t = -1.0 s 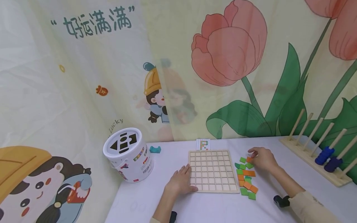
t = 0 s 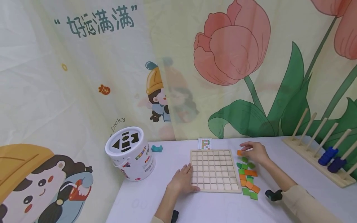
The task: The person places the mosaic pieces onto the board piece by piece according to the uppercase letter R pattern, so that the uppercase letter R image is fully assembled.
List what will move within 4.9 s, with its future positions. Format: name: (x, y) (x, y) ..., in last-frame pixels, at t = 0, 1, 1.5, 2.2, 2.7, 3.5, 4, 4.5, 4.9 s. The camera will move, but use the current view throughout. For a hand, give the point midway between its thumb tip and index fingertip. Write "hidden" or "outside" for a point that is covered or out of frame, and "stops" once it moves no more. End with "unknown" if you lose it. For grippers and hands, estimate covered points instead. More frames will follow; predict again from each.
orange square tile: (240, 153) (224, 153) (217, 153) (208, 154) (205, 157) stops
right hand: (241, 150) (224, 149) (217, 150) (208, 152) (205, 154) (210, 153) (223, 148) (234, 151) (244, 156)

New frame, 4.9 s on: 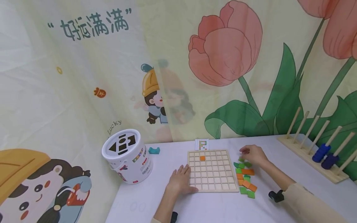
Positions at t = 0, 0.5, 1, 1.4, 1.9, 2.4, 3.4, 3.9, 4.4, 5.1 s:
light green square tile: (242, 159) (241, 160) (235, 156) (228, 155) (219, 156) (212, 157) (208, 158) stops
right hand: (241, 155) (242, 159) (237, 153) (228, 152) (218, 153) (212, 153) (211, 153) (218, 151) (229, 152) (239, 162)

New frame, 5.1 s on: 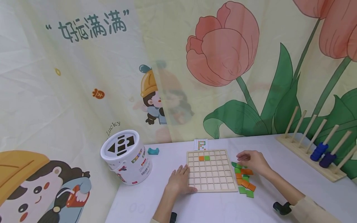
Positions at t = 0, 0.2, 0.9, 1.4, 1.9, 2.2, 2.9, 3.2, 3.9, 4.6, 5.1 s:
orange square tile: (244, 172) (244, 172) (243, 172) (243, 171) (240, 168) (235, 163) (221, 158) (218, 157) (212, 158) stops
right hand: (237, 161) (239, 164) (242, 171) (241, 171) (239, 166) (234, 160) (221, 154) (218, 152) (212, 154) (217, 150) (229, 152)

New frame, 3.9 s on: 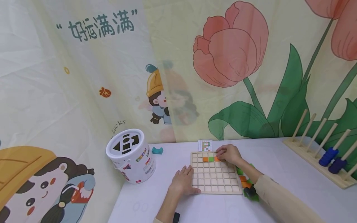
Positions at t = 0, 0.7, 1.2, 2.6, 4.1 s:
dark green triangular tile: (238, 166) (238, 166) (238, 166) (237, 160) (225, 159)
right hand: (217, 155) (222, 151) (233, 154) (235, 160) (224, 153)

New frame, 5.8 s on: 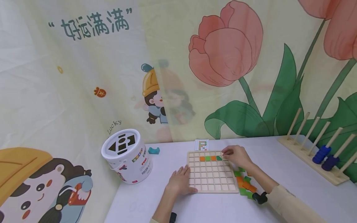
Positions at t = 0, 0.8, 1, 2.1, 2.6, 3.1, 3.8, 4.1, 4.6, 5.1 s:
light green square tile: (237, 174) (237, 174) (237, 174) (227, 164) (217, 163) (208, 163) (202, 164) stops
right hand: (223, 155) (231, 166) (235, 171) (225, 160) (216, 159) (208, 159) (202, 161) (203, 161) (213, 160) (226, 165)

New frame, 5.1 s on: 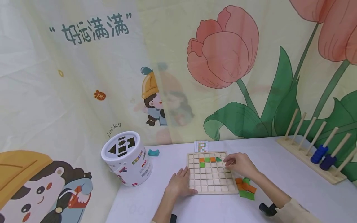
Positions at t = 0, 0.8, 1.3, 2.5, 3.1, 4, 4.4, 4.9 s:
orange square tile: hidden (244, 186) (242, 185) (223, 172) (211, 170) (202, 170) stops
right hand: (225, 166) (242, 187) (241, 188) (222, 169) (210, 166) (203, 167) (205, 162) (217, 157)

